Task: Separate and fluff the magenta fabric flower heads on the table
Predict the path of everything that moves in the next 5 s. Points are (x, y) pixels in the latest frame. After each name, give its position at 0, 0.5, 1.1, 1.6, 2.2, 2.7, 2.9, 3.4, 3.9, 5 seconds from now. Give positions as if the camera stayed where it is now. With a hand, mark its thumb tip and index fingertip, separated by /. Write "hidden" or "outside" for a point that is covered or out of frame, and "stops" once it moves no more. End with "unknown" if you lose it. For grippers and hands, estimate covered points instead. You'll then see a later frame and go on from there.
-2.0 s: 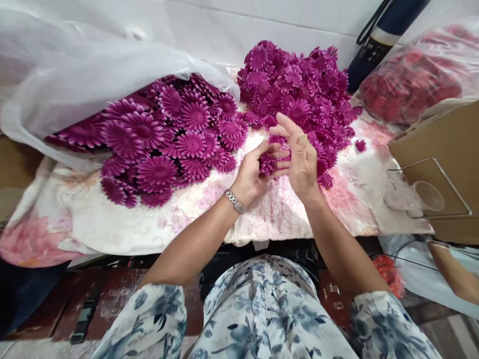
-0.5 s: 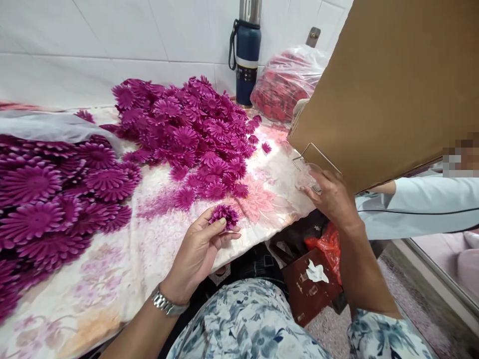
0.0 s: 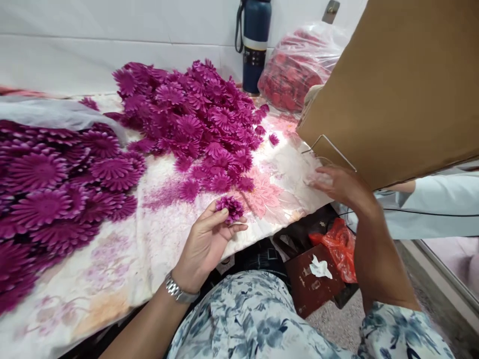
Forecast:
stack of magenta fabric flower heads: (230, 208) (226, 204) (173, 206) hidden hidden hidden hidden (159, 235) (160, 239) (166, 249)
left hand: (232, 212)/(226, 207) (197, 199)/(224, 196) (150, 205)/(172, 200) (145, 210)/(156, 207) (83, 223)/(150, 187) (88, 230)/(132, 189) unknown
right hand: (313, 182)/(314, 174) (228, 260)/(213, 235) (187, 269)/(171, 249) (125, 227)/(130, 201) (121, 258)/(96, 218) (114, 245)/(88, 206) (100, 295)/(76, 230) (145, 205)/(139, 198) (173, 234)/(170, 234) (179, 241)/(175, 247)

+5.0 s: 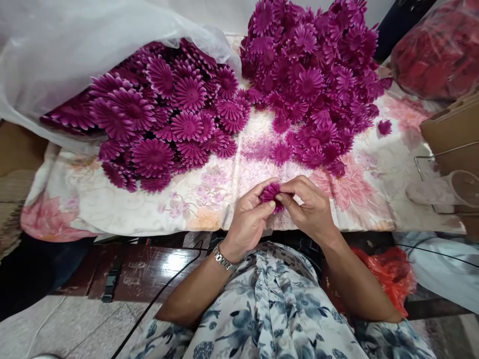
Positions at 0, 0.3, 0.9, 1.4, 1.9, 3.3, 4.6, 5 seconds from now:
stack of magenta fabric flower heads: (271, 195) (270, 194) (263, 189) (256, 187) (258, 177) (259, 148) (255, 145) (260, 144)
left hand: (281, 200)/(279, 180) (275, 193)/(276, 177) (264, 187)/(266, 179) (260, 185)/(262, 173) (260, 172)/(261, 163) (263, 143)/(267, 132) (261, 140)/(264, 127) (259, 140)/(262, 129)
right hand: (281, 194)/(277, 197) (281, 191)/(275, 188) (283, 179)/(277, 176) (263, 187)/(264, 182) (297, 138)/(292, 138) (259, 143)/(259, 144) (256, 147)/(260, 147) (297, 109)/(303, 102)

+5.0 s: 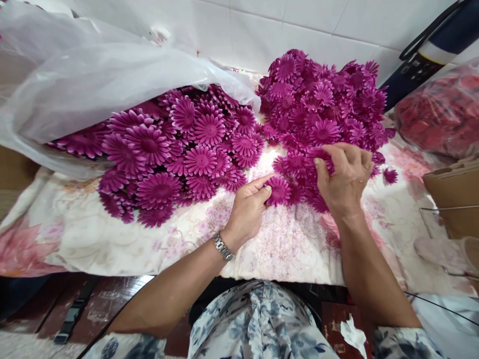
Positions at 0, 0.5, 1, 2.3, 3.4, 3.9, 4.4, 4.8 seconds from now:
right hand: (315, 159)/(321, 152) (283, 182)/(283, 188) (271, 191)/(277, 190) (304, 170)/(301, 176) (300, 172)/(304, 162) (326, 158)/(321, 162) (272, 191)/(276, 196) (303, 168)/(308, 166)

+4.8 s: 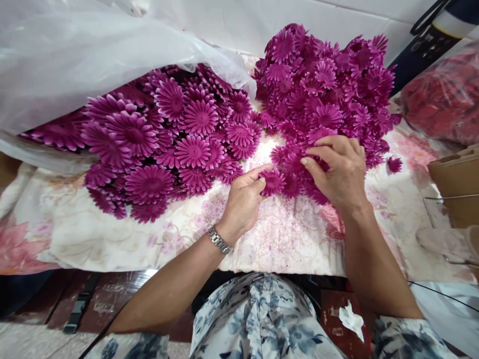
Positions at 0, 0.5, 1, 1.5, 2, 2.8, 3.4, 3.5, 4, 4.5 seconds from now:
right hand: (303, 157)/(308, 155) (277, 177)/(279, 180) (269, 184)/(275, 186) (302, 159)/(304, 164) (275, 178)/(276, 185) (274, 179)/(276, 186) (274, 180)/(280, 179) (272, 180)/(277, 185) (313, 153)/(313, 157) (274, 179)/(275, 184)

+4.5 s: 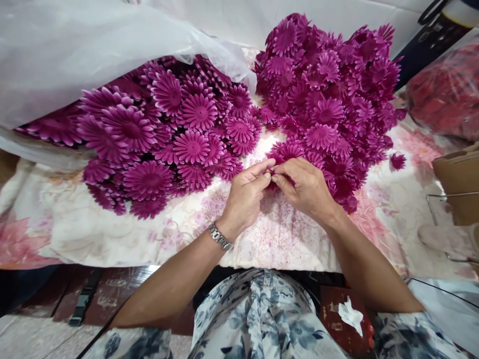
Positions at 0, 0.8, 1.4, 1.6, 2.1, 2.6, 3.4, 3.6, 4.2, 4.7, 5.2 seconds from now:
left hand: (273, 176)/(277, 161) (280, 177)/(278, 174) (273, 176)/(268, 168) (277, 177)/(270, 163) (291, 184)/(279, 191) (285, 178)/(278, 187) (275, 168)/(266, 188) (273, 173)/(265, 177) (274, 171)/(264, 180) (267, 164)/(265, 177) (287, 181)/(282, 186)
right hand: (274, 175)/(275, 181) (277, 177)/(285, 175) (275, 180)/(275, 173) (281, 177)/(278, 170) (284, 177)/(282, 169) (289, 172)/(282, 166) (298, 162)/(297, 161) (296, 165)/(294, 175) (286, 170)/(292, 188) (280, 174)/(288, 179) (280, 177)/(297, 186)

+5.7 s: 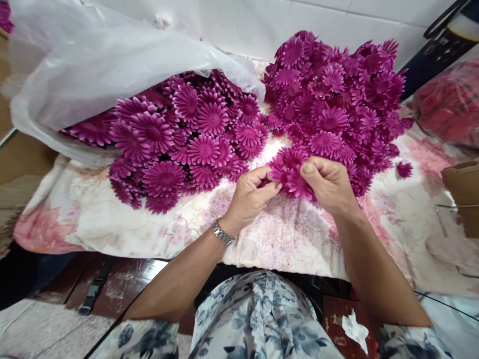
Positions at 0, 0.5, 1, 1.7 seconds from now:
left hand: (284, 185)/(279, 190) (279, 182)/(275, 189) (280, 192)/(279, 196) (274, 171)/(274, 174)
right hand: (301, 165)/(312, 185) (304, 166)/(304, 160) (273, 195)/(278, 185) (288, 177)/(300, 185)

